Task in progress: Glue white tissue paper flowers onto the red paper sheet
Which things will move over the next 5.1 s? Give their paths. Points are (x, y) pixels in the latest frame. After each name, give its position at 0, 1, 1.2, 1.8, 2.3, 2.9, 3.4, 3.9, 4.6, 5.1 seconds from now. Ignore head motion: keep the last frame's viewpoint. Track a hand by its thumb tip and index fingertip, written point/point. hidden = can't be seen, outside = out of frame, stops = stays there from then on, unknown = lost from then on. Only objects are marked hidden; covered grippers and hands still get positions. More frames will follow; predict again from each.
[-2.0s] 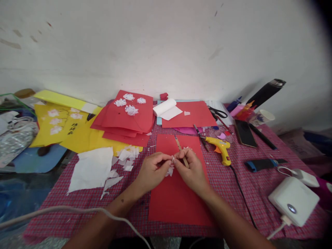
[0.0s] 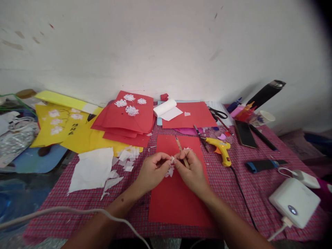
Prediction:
left hand: (170, 162)/(172, 163) (170, 160)/(174, 162) (170, 161)/(174, 161) (169, 161)/(174, 160) (169, 162)/(172, 163) (169, 161)/(170, 163) (170, 161)/(171, 164) (169, 160)/(168, 163) (170, 159)/(173, 162) (166, 154)/(167, 155)
right hand: (174, 160)/(181, 160) (174, 162)/(181, 160) (173, 163)/(180, 160) (175, 161)/(181, 159) (174, 161)/(181, 159) (175, 159)/(183, 158) (175, 160)/(181, 159) (177, 158)/(184, 157) (176, 159)/(184, 158) (180, 155)/(187, 155)

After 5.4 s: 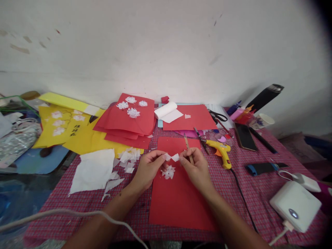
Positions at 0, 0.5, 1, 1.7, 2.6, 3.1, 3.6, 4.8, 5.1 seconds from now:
thin wooden stick: (188, 149) (188, 150) (185, 152) (183, 153) stops
small white tissue petal: (175, 158) (175, 158) (174, 160) (173, 165) stops
small white tissue petal: (168, 157) (164, 161) (163, 168) hidden hidden hidden hidden hidden hidden
left hand: (166, 156)/(167, 157) (165, 163)/(165, 159) (169, 162)/(169, 159) (175, 165)/(170, 168) stops
right hand: (181, 157)/(188, 156) (180, 159)/(188, 157) (179, 159)/(186, 158) (176, 163)/(184, 160) (176, 163)/(183, 160) (176, 163)/(182, 162) stops

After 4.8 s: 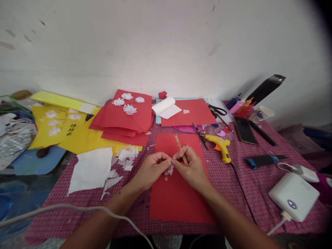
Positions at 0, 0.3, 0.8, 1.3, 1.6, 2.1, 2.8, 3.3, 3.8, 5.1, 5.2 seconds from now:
thin wooden stick: (181, 149) (180, 148) (180, 149) (180, 149) (179, 149) (180, 149) (183, 148) (181, 150) (183, 147) (175, 154) (175, 154)
small white tissue petal: (172, 160) (170, 159) (171, 162) (171, 160) (171, 160) (171, 161) (172, 161) (172, 162) (172, 163) (177, 151) (177, 151)
left hand: (172, 161)/(170, 166) (172, 161)/(169, 164) (172, 162)/(169, 166) (172, 161)/(170, 164) (170, 161)/(169, 166) (171, 160)/(170, 166) (171, 161)/(171, 166) (171, 161)/(170, 168) (172, 162)/(170, 168) (154, 143)/(163, 142) (154, 143)/(163, 143)
right hand: (173, 160)/(181, 158) (173, 161)/(180, 160) (172, 162)/(181, 160) (173, 160)/(182, 158) (172, 161)/(181, 159) (173, 161)/(181, 159) (175, 159)/(184, 156) (174, 161)/(181, 158) (175, 160)/(181, 156) (188, 156)/(180, 155) (187, 156)/(179, 155)

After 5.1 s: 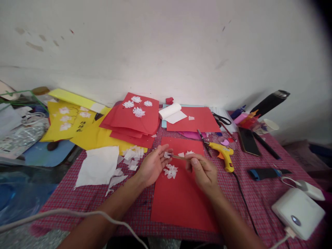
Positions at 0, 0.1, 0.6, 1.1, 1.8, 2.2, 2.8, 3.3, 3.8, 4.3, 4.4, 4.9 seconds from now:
thin wooden stick: (181, 158) (181, 158) (183, 156) (184, 159) (176, 155) (169, 151) (161, 140) stops
yellow hot glue gun: (224, 151) (224, 151) (224, 151) (224, 151) (224, 151) (224, 151) (222, 152) (244, 151) (185, 166) (181, 167) stops
left hand: (160, 145)/(169, 146) (161, 145)/(169, 146) (171, 163)/(172, 147) (170, 164)/(179, 153) (167, 161)/(176, 150) (168, 160)/(174, 159) (164, 156)/(164, 148) (165, 156)/(165, 150) stops
right hand: (193, 160)/(186, 159) (192, 160)/(185, 159) (196, 152)/(190, 154) (194, 152)/(189, 156) (183, 149)/(180, 155) (170, 148)/(170, 153) (223, 159)/(228, 163) (234, 161)/(237, 163) (186, 176)/(190, 181) (181, 175)/(183, 178) stops

